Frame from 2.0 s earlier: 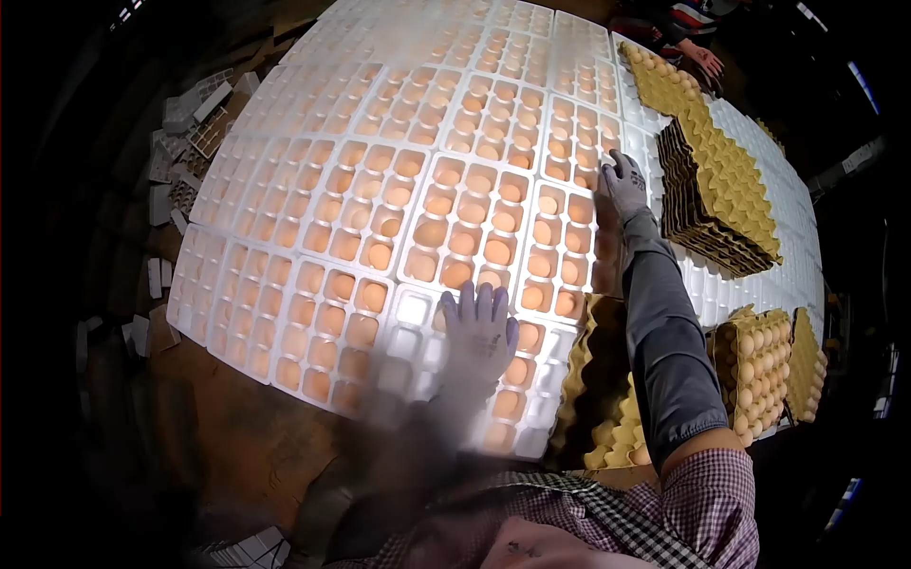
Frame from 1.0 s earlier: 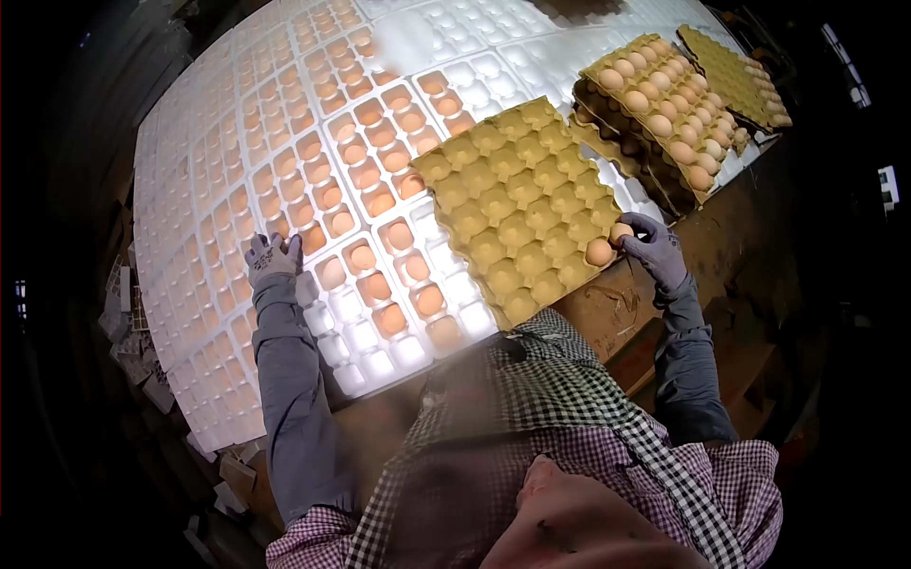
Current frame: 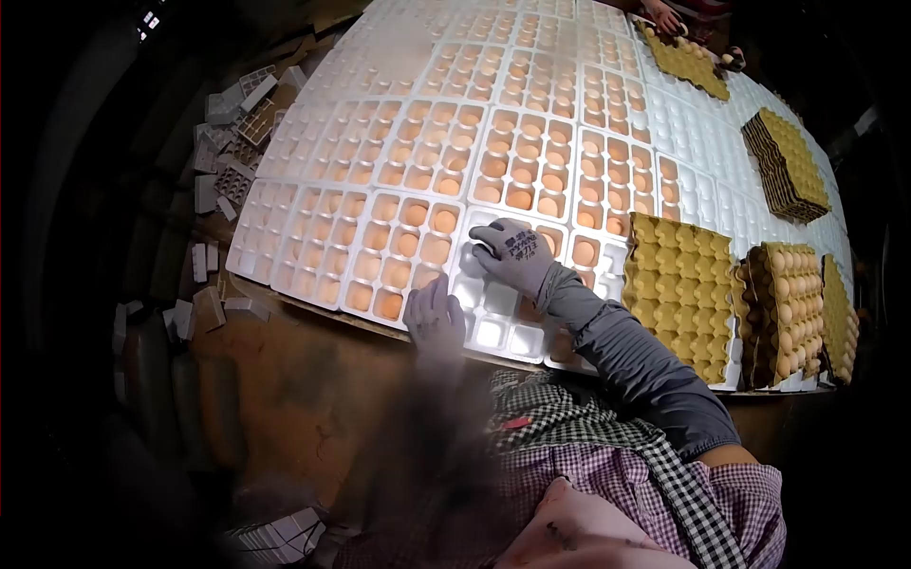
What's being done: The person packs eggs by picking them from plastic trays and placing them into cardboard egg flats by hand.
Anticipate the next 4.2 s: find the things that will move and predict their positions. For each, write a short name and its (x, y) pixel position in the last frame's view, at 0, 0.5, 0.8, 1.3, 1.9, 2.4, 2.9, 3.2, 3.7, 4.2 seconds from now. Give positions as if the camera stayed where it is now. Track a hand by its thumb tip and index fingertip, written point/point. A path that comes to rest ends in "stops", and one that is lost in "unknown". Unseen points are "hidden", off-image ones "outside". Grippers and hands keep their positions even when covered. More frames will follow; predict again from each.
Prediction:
yellow cardboard egg flat: (680, 299) (682, 301) (675, 303) (809, 214) hidden hidden hidden hidden hidden hidden
pair of brown eggs: hidden hidden hidden hidden (776, 354) (786, 365) (786, 337) (769, 285) (654, 360) hidden
pair of brown eggs: hidden hidden hidden hidden (794, 358) (799, 359) (821, 327) (794, 303) (703, 355) (668, 353)
left hand: (450, 296)/(440, 276) (451, 301)/(444, 281) (454, 301)/(448, 280) (643, 342)/(642, 315) (685, 343)/(685, 318) (796, 375)/(800, 356) (797, 357)/(802, 333) (783, 332)/(785, 302) (678, 377)/(674, 354) (651, 328)/(644, 314)
right hand: (480, 255)/(476, 238) (655, 355)/(673, 310) (695, 388)/(706, 347) (829, 315)/(847, 283) (834, 298)/(838, 275) (808, 372)/(811, 356) (822, 344)/(823, 316) (797, 328)/(802, 305) (710, 382)/(714, 355) (675, 304)/(680, 268)

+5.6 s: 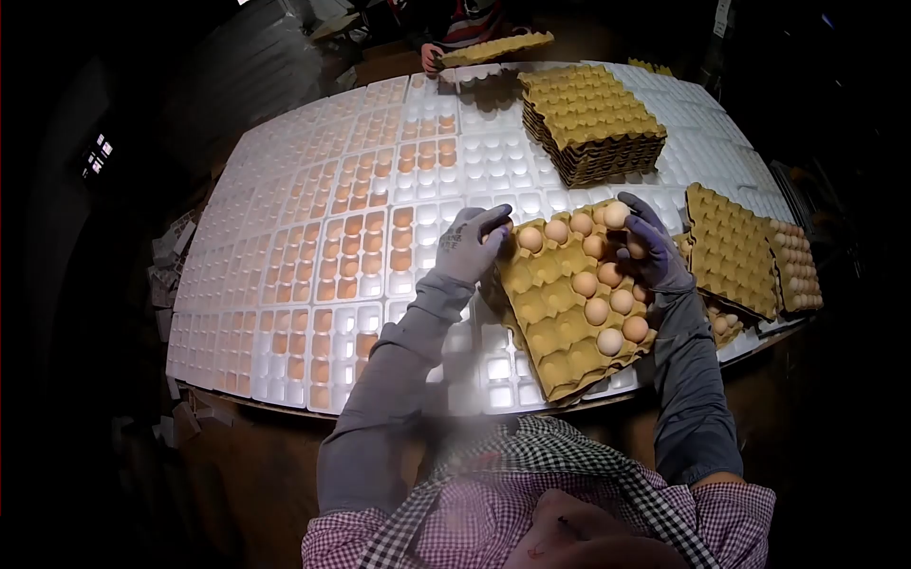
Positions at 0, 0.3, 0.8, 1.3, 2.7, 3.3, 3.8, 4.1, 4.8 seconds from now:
pair of brown eggs: (503, 230) (430, 312) (349, 403) (317, 402) hidden hidden hidden hidden hidden
pair of brown eggs: (625, 229) (555, 215) (331, 352) hidden hidden hidden hidden hidden hidden
pair of brown eggs: hidden hidden hidden hidden (622, 343) (580, 290) (540, 245) (278, 381) hidden
pair of brown eggs: hidden hidden hidden hidden hidden (679, 268) (576, 234) (289, 351) hidden
left hand: (509, 237)/(507, 217) (539, 251)/(528, 232) (368, 404)/(351, 392) (327, 401)/(309, 386) (621, 365)/(617, 323) (617, 328)/(614, 300) (562, 278)/(551, 254) (301, 376)/(279, 371) (256, 379)/(242, 374)
right hand: (618, 222)/(608, 208) (564, 243)/(549, 218) (342, 373)/(332, 353) (337, 322)/(331, 310) (649, 343)/(636, 324) (672, 283)/(656, 257) (583, 264)/(564, 235) (301, 376)/(283, 346) (269, 352)/(264, 340)

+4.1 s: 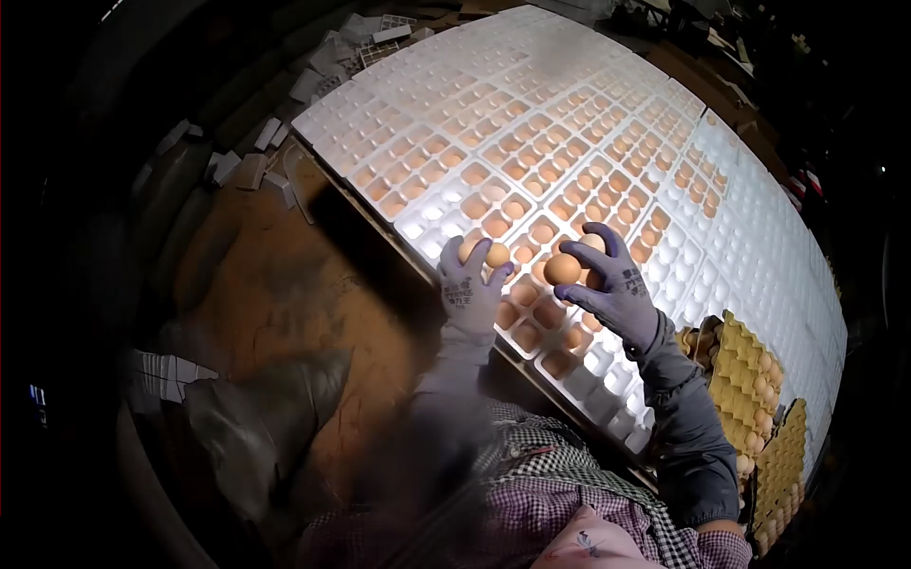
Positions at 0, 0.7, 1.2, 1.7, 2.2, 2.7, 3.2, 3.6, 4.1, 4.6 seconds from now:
pair of brown eggs: hidden hidden hidden (804, 410) (798, 400) (780, 402) (659, 282) (664, 271) hidden hidden
pair of brown eggs: hidden hidden hidden hidden (782, 373) (779, 393) (627, 259) hidden hidden hidden
left hand: (514, 272)/(496, 246) (426, 217)/(411, 198) (572, 258)/(569, 234) (761, 378)/(775, 364) (780, 383)/(783, 365) (774, 402)/(777, 385) (638, 273)/(631, 252) (645, 231)/(647, 212) (734, 287)/(739, 268) (780, 416)/(782, 405)
right hand: (565, 293)/(569, 248) (458, 205)/(457, 189) (749, 399)/(764, 370) (807, 403)/(806, 389) (804, 405)/(802, 390) (775, 405)/(782, 401) (663, 280)/(664, 261) (678, 243)/(678, 232) (771, 413)/(785, 400) (781, 452)/(779, 445)

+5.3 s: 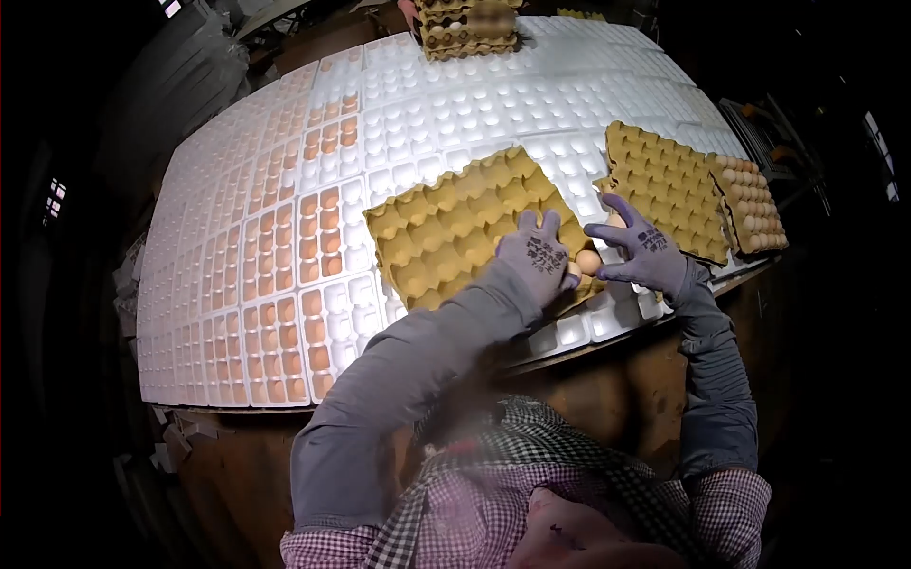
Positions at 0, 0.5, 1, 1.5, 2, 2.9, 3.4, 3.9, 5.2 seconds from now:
yellow cardboard egg flat: (477, 242) (477, 242) (477, 242) (472, 260) (534, 248) (653, 184) (645, 95) hidden (609, 88)
yellow cardboard egg flat: hidden hidden hidden hidden (443, 280) (443, 280) (443, 280) (487, 245) (530, 245)
empty yellow cardboard flats: (666, 188) (666, 188) (666, 188) (666, 188) (666, 188) (655, 191) (646, 102) hidden (609, 95)
pair of brown eggs: (569, 270) (344, 220) (338, 237) hidden hidden hidden hidden hidden hidden
pair of brown eggs: (599, 248) (462, 144) (382, 216) (369, 189) hidden hidden hidden hidden hidden
left hand: (570, 280)/(558, 260) (361, 240)/(348, 216) (341, 230)/(336, 218) (373, 229)/(374, 214) (359, 233)/(358, 221) (386, 351)/(377, 339) (400, 347)/(387, 336) (431, 306)/(415, 302) (511, 341)/(503, 313)
right hand: (611, 266)/(600, 235) (466, 178)/(456, 142) (373, 206)/(370, 204) (420, 196)/(417, 161) (616, 298)/(611, 266) (671, 263)/(669, 214) (668, 147)/(662, 109) (488, 237)/(480, 214) (564, 330)/(552, 311)

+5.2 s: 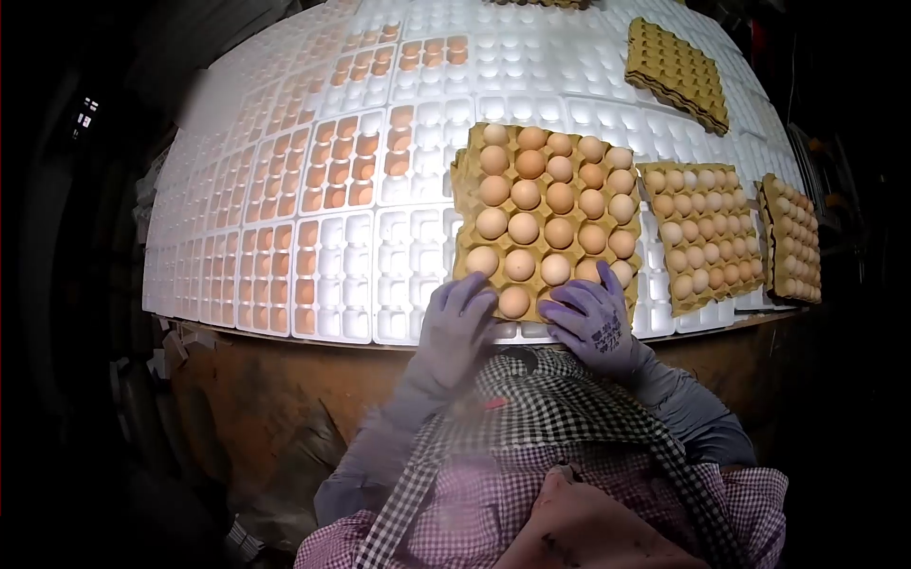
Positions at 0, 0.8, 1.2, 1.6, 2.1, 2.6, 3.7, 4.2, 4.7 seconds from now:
pair of brown eggs: (481, 296) (517, 267) (481, 270) (369, 311) hidden hidden hidden hidden hidden
pair of brown eggs: (572, 302) (629, 221) (559, 218) (407, 299) (420, 309) hidden hidden hidden hidden
pair of brown eggs: hidden hidden hidden hidden hidden (458, 240) (437, 198) (329, 232) hidden
pair of brown eggs: hidden hidden hidden hidden hidden (581, 189) (524, 163) (383, 186) hidden
left hand: (497, 323)/(493, 291) (517, 304)/(526, 270) (492, 301)/(481, 273) (387, 318)/(370, 300) (405, 267)/(401, 244) (464, 262)/(466, 242) (462, 226)/(439, 195) (347, 241)/(332, 224) (417, 196)/(415, 183)
right hand: (559, 326)/(549, 303) (610, 273)/(608, 239) (545, 265)/(546, 226) (412, 323)/(397, 303) (439, 259)/(424, 226) (559, 202)/(552, 173) (507, 204)/(517, 161) (385, 203)/(372, 189) (428, 132)/(437, 118)

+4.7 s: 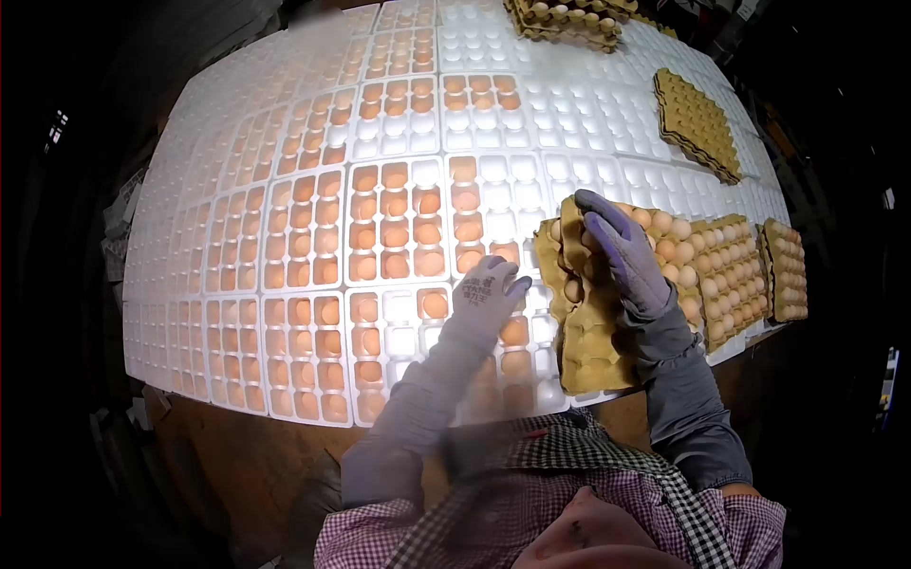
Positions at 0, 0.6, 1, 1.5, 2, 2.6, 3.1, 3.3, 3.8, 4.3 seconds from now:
pair of brown eggs: hidden hidden (602, 214) (559, 210) (518, 207) hidden hidden hidden hidden hidden
pair of brown eggs: hidden (632, 245) (638, 228) (645, 210) (541, 168) (527, 179) hidden hidden hidden hidden
pair of brown eggs: hidden hidden hidden hidden hidden hidden (727, 210) (691, 223) (688, 248) (586, 190)
left hand: (520, 276)/(512, 259) (616, 267)/(629, 243) (600, 236)/(598, 204) (615, 223)/(613, 203) (527, 224)/(517, 198) (504, 171)/(494, 150) (656, 211)/(656, 184) (673, 233)/(675, 215) (673, 260)/(666, 244) (574, 160)/(569, 146)
right hand: (580, 227)/(570, 202) (639, 259)/(633, 226) (634, 265)/(633, 240) (649, 239)/(644, 206) (544, 178)/(529, 165) (612, 146)/(600, 132) (730, 204)/(715, 190) (693, 226)/(689, 215) (686, 256)/(692, 258) (592, 167)/(591, 153)

